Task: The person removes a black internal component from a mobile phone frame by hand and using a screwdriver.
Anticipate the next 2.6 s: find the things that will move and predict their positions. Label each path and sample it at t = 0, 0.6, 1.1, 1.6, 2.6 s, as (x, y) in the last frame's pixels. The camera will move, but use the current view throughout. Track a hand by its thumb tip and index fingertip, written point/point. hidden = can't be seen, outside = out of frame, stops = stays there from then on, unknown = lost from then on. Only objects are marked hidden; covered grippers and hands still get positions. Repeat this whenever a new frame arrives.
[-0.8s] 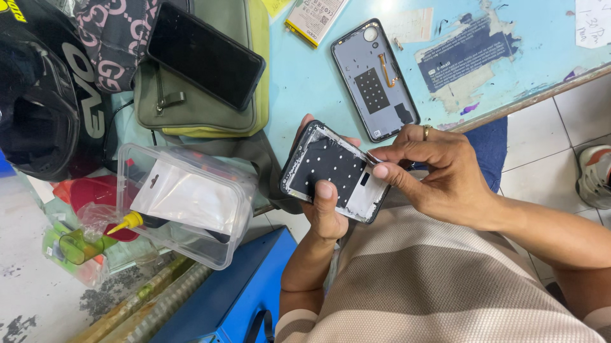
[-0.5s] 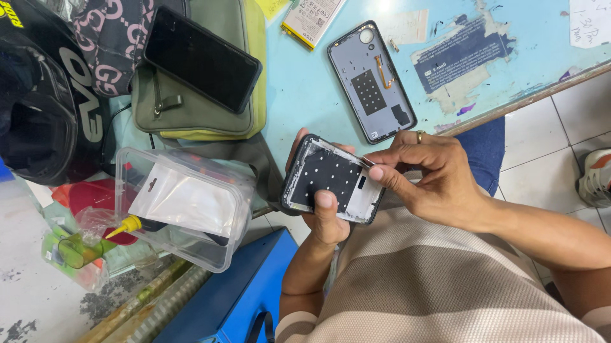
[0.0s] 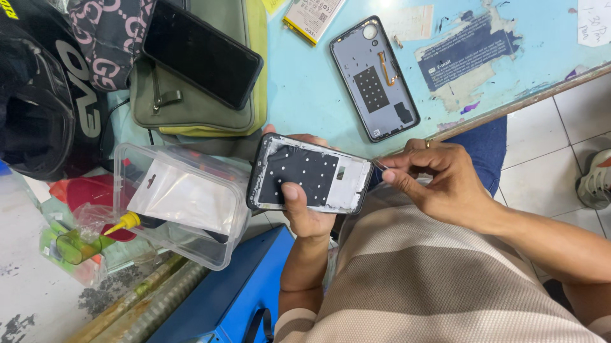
phone frame with black dotted panel: (310, 175) (303, 165) (305, 192) (383, 189) (361, 190)
small thin metal pry tool: (380, 167) (378, 170) (380, 168) (413, 114) (400, 138)
left hand: (289, 187)/(279, 128) (259, 163)/(279, 110) (280, 219)/(269, 146) (289, 194)/(382, 143) (357, 163)/(381, 127)
right hand: (386, 177)/(379, 165) (383, 182)/(377, 166) (385, 180)/(376, 167) (417, 123)/(404, 116) (412, 147)/(398, 134)

